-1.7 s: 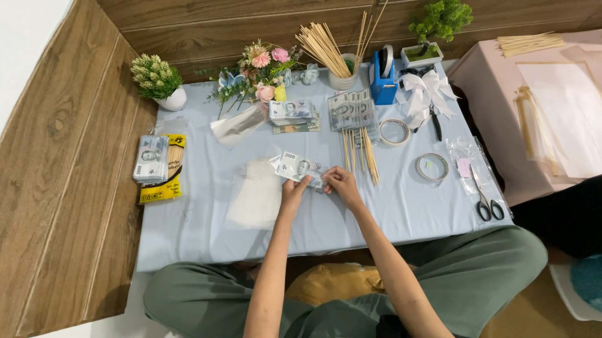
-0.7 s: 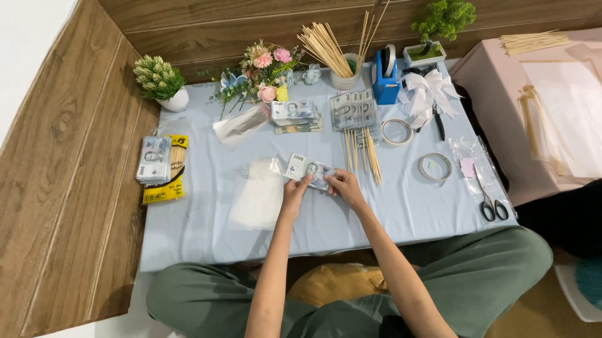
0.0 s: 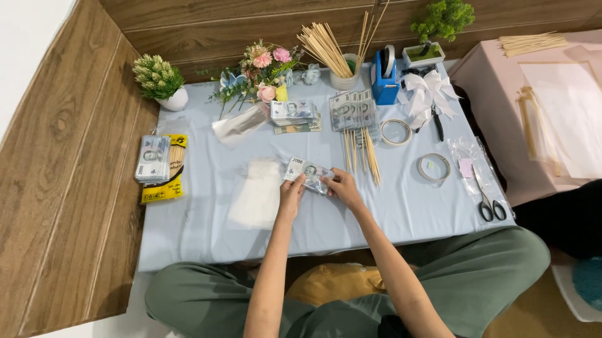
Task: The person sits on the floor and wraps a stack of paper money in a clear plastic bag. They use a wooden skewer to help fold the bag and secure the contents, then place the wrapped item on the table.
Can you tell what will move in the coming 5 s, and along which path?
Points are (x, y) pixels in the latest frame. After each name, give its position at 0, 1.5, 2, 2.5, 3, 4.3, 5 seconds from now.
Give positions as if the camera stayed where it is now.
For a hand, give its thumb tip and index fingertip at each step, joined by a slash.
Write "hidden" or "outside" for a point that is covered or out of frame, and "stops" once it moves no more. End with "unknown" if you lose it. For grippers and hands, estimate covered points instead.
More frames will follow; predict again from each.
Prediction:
left hand: (308, 168)/(306, 173) (304, 168)/(300, 167) (299, 168)/(296, 167) (299, 169)/(294, 167) (301, 175)/(295, 176) (288, 172)/(291, 168) (294, 170)/(295, 170)

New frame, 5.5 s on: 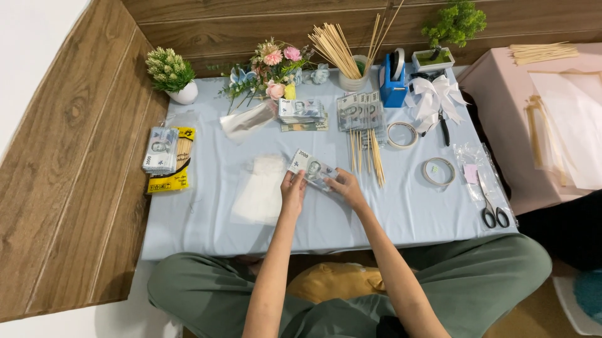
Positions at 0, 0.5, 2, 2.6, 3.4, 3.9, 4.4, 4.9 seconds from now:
banknote in clear plastic sleeve: (313, 170) (314, 171) (323, 158) (323, 167) stops
left hand: (305, 167)/(301, 164) (309, 168)/(301, 160) (320, 184)/(319, 168) (316, 184)/(315, 185) (317, 185)/(315, 183) (316, 185)/(318, 178) (314, 184)/(311, 173) (315, 185)/(312, 173)
right hand: (322, 181)/(329, 183) (323, 182)/(331, 186) (331, 173)/(332, 177) (331, 189)/(334, 183) (331, 184)/(335, 182) (331, 183)/(333, 173) (332, 181)/(330, 171) (323, 183)/(322, 172)

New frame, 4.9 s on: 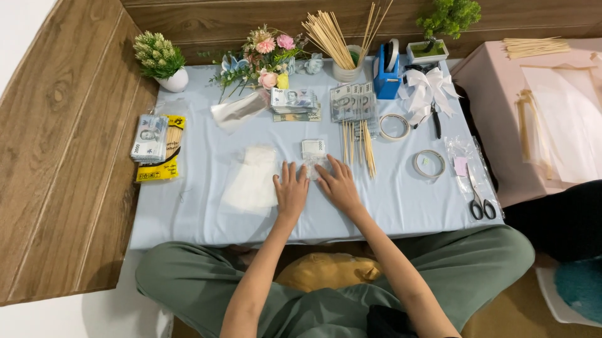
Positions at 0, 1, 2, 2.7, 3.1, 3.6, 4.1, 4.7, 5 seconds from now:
banknote in clear plastic sleeve: (314, 159) (315, 154) (317, 146) (317, 147) (318, 148) (317, 150) (314, 147) (317, 141) (318, 141)
wooden skewer: hidden hidden hidden hidden (346, 38) (317, 159) (320, 161) stops
left hand: (308, 179)/(305, 167) (309, 168)/(314, 160) (312, 159)/(313, 151) (312, 159)/(313, 152) (312, 162)/(315, 153) (313, 167)/(314, 163) (313, 163)/(313, 157) (313, 158)/(315, 149) (313, 159)/(317, 144)
right hand: (317, 178)/(315, 166) (335, 169)/(332, 158) (339, 50)/(346, 51) (345, 52)/(345, 53) (343, 61)/(342, 63) (324, 175)/(321, 171) (320, 175)/(320, 163) stops

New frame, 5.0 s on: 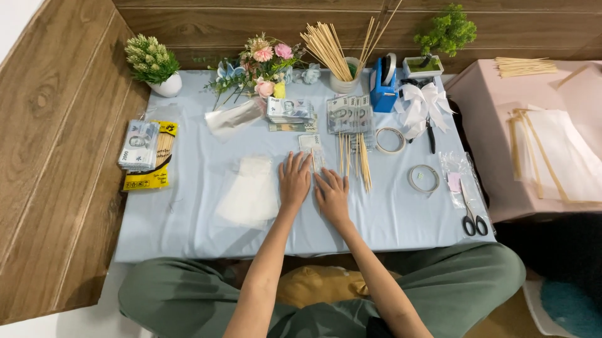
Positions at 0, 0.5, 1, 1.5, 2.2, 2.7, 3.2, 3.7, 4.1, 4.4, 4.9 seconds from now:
wooden skewer: (316, 173) (316, 173) (317, 174) (319, 175) (319, 184) (319, 184) (319, 186) (318, 183) (320, 184) stops
left hand: (307, 170)/(312, 155) (307, 171)/(314, 159) (313, 171)/(314, 158) (315, 173)/(315, 159) (316, 174)/(316, 159) (317, 173)/(317, 157) (317, 172)/(317, 158) (316, 171)/(316, 156) (319, 174)/(313, 154) stops
right hand: (316, 188)/(314, 174) (316, 188)/(314, 174) (316, 189)/(317, 173) (317, 188)/(323, 167) (404, 103)/(408, 95) (390, 88)/(391, 93) (389, 97)/(398, 102) (396, 107)/(397, 108) (373, 136)/(370, 128) (329, 155)/(321, 130) (320, 158)/(313, 130)

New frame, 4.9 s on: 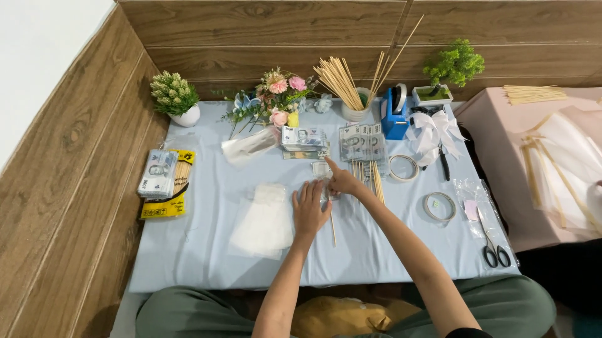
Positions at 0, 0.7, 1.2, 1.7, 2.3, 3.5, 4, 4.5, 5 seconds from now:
banknote in clear plastic sleeve: (324, 179) (323, 180) (324, 180) (326, 180) (323, 184) (355, 145) stops
wooden skewer: (331, 214) (331, 215) (332, 215) (332, 215) (326, 213) (355, 175) (354, 172) (357, 177) (357, 177)
left hand: (330, 202)/(321, 182) (329, 202)/(325, 190) (329, 203)/(321, 186) (329, 206)/(326, 189) (309, 186)/(312, 178) (320, 221)/(317, 213) (318, 220)/(316, 214) (309, 221)/(315, 215) (258, 224)/(247, 217)
right hand: (328, 186)/(321, 159) (321, 189)/(322, 160) (325, 184)/(328, 157) (330, 187)/(329, 159) (329, 227)/(337, 228) (359, 185)/(361, 186) (359, 174)/(362, 174) (331, 212)/(324, 202) (331, 213)/(325, 203)

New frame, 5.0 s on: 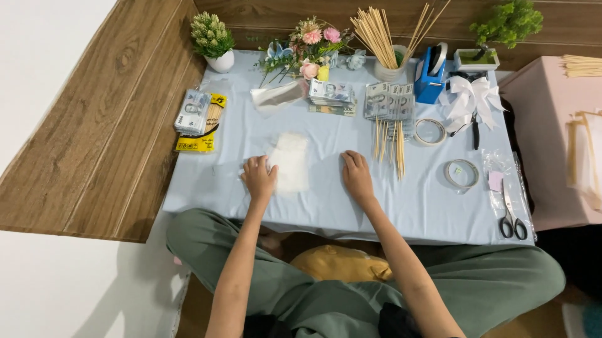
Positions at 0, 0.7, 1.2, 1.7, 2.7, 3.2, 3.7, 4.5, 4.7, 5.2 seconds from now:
empty clear plastic sleeve: (278, 165) (276, 163) (274, 160) (271, 160) (294, 137) (337, 145) (349, 157) (338, 150) (327, 154) (333, 153)
left hand: (276, 167)/(267, 160) (274, 166)/(263, 149) (269, 158)/(271, 156) (269, 153)/(274, 155) (262, 148)/(276, 155) (293, 159)/(292, 151) (336, 170)/(334, 150) (346, 154)/(342, 143) (340, 154)/(340, 150) (340, 152)/(341, 150)
right hand: (347, 165)/(343, 154) (348, 165)/(344, 156) (348, 165)/(343, 155) (349, 158)/(345, 151) (309, 116)/(308, 108) (346, 139)/(342, 129) (374, 144)/(371, 138) (358, 156)/(358, 154) stops

